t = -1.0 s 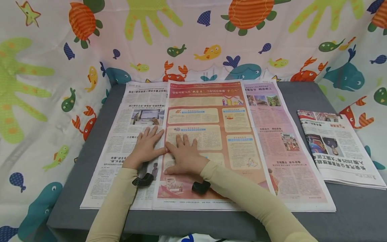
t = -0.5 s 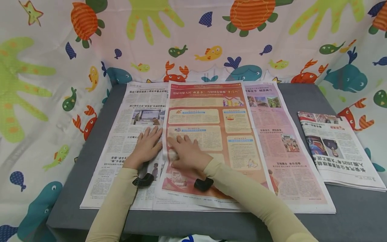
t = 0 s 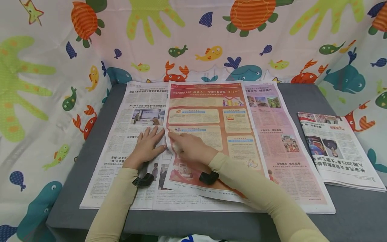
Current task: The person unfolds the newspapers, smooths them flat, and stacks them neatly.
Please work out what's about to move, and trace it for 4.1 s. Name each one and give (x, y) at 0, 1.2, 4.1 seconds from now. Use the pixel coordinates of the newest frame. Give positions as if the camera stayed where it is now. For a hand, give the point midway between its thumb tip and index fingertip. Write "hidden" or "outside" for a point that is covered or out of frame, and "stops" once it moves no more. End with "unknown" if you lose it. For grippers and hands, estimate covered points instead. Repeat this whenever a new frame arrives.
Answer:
newspaper with orange-red page: (213, 137) (228, 138) (205, 141)
left hand: (167, 137) (168, 138) (142, 130)
right hand: (175, 143) (213, 110) (315, 135)

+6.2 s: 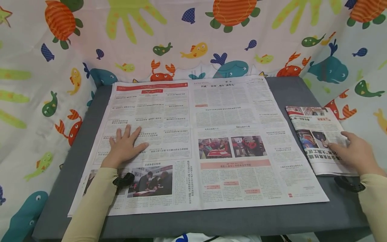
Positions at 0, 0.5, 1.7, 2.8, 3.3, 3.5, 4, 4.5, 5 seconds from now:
newspaper with city skyline photo: (325, 140) (326, 141) (282, 90) (197, 126) stops
right hand: (334, 137) (303, 140) (291, 83) (216, 118) (228, 112) (221, 107) (190, 122) (181, 141) (179, 145)

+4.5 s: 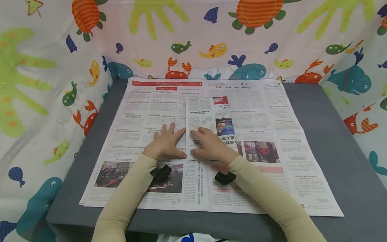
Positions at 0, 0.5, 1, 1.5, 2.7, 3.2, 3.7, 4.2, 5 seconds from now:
newspaper with city skyline photo: (211, 128) (211, 128) (211, 127) (210, 127) (221, 124) (232, 120) (235, 124) stops
right hand: (193, 140) (190, 145) (198, 133) (211, 121) (241, 111) (255, 112) (274, 112) unknown

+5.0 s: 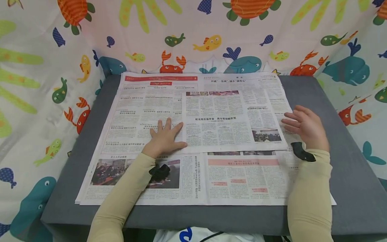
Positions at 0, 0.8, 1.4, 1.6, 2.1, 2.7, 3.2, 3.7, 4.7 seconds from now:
newspaper with city skyline photo: (233, 120) (233, 120) (231, 121) (230, 121) (220, 121) (204, 115) stops
right hand: (291, 107) (243, 118) (227, 131) (226, 130) (223, 124) (210, 117) (208, 117) (209, 119) (249, 127)

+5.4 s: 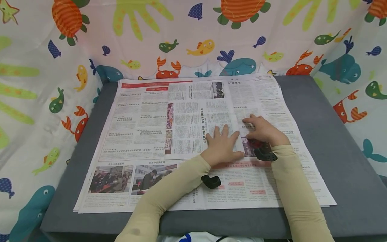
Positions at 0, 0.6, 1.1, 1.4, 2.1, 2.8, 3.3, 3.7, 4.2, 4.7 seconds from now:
newspaper with city skyline photo: (200, 118) (200, 118) (201, 118) (201, 118) (201, 118) (195, 114) (172, 116) (172, 117) (177, 120) (177, 120)
left hand: (242, 142) (242, 143) (240, 141) (238, 139) (225, 121) (185, 100) (126, 106) (108, 125) (114, 137) (104, 130)
right hand: (245, 129) (245, 129) (245, 129) (245, 129) (244, 129) (240, 124) (237, 126) (237, 127) (243, 127) (243, 127)

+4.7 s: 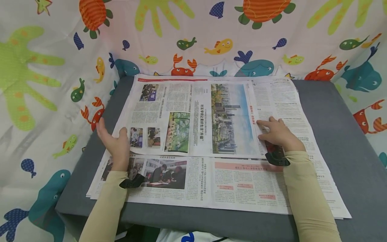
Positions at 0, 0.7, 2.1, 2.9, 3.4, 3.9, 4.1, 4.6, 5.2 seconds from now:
newspaper with city skyline photo: (190, 117) (190, 117) (191, 123) (194, 136) (202, 139) hidden hidden hidden (208, 137)
left hand: (119, 121) (202, 119) (199, 124) (198, 136) (208, 136) unknown
right hand: (258, 129) (219, 142) (219, 145) (226, 128) (225, 116) unknown

